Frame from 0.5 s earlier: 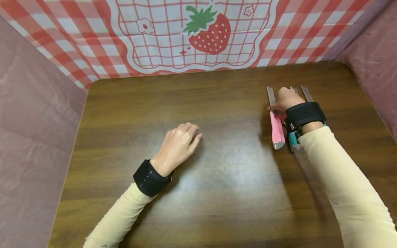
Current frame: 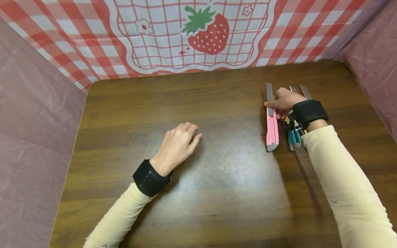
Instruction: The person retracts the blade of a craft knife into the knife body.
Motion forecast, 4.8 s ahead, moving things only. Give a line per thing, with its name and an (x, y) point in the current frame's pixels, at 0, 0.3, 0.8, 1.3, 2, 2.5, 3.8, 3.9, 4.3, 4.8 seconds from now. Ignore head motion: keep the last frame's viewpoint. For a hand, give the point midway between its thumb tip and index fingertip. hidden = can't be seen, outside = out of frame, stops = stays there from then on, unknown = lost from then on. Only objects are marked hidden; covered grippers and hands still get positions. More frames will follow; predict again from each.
pink craft knife: (272, 125) (259, 124) (225, 127) (218, 125) (217, 122) (218, 122) (214, 121) (214, 121) (214, 117) (214, 115)
right hand: (272, 108) (260, 104) (231, 104) (223, 105) (221, 104) (221, 104) (216, 109) stops

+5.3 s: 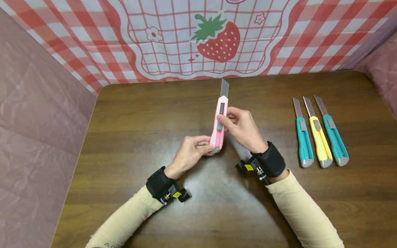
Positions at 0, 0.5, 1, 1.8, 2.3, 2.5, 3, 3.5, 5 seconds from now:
pink craft knife: (219, 125) (218, 124) (218, 124) (216, 121) (216, 121) (216, 121) (216, 119) (219, 117) (214, 111)
left hand: (218, 144) (219, 143) (218, 143) (217, 141) (216, 140) (216, 140) (215, 139) (215, 139) (212, 135)

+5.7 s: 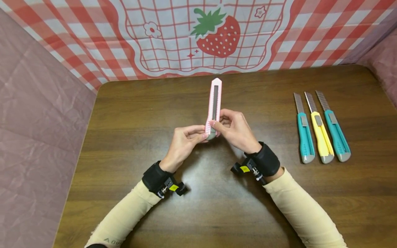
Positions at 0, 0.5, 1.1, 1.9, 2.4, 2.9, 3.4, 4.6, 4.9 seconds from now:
pink craft knife: (214, 108) (214, 107) (209, 113) (178, 111) (173, 115) (173, 115) (174, 114) (177, 113) (177, 114)
left hand: (212, 132) (212, 131) (209, 128) (181, 121) (174, 123) (172, 122) (179, 121) (179, 118) (190, 119)
right hand: (215, 121) (215, 121) (211, 125) (211, 127) (210, 129) (209, 131) (209, 131) (223, 119) (263, 96)

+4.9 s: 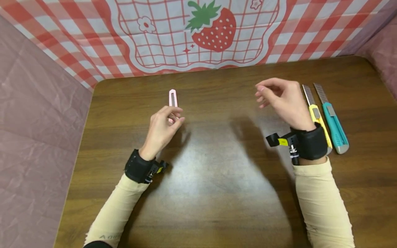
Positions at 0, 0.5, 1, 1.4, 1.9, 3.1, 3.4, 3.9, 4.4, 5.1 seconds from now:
teal craft knife: (303, 130) (303, 130) (302, 131) (301, 131) (294, 127) (218, 117) (216, 117) stops
left hand: (187, 116) (207, 130) (218, 140) stops
right hand: (260, 90) (299, 95) (302, 108) (301, 111) (294, 107) (224, 95) (220, 95) (219, 98) (218, 99) (217, 100)

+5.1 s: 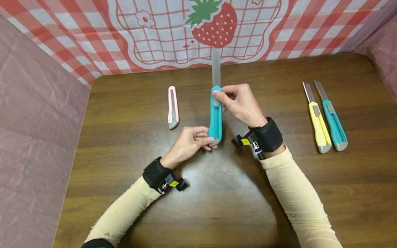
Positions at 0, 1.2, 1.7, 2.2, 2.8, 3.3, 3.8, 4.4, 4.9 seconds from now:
teal craft knife: (216, 115) (215, 112) (216, 113) (214, 111) (213, 108) (213, 110) (214, 111) (210, 105) (210, 106)
left hand: (219, 138) (215, 132) (216, 132) (214, 131) (213, 128) (213, 129) (214, 131) (210, 125) (210, 126)

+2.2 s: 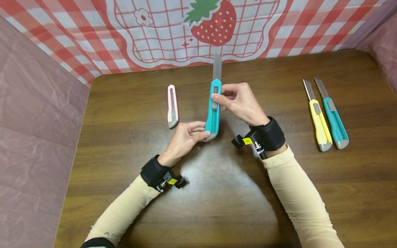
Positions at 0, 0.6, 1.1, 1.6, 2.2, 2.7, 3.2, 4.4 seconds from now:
teal craft knife: (213, 110) (212, 107) (213, 108) (213, 109) (209, 104) (210, 105) (211, 105) (204, 99)
left hand: (214, 130) (212, 127) (213, 128) (213, 129) (210, 124) (210, 125) (211, 125) (206, 120)
right hand: (215, 97) (216, 96) (215, 98) (215, 100) (212, 96) (211, 100) (212, 101) (206, 99)

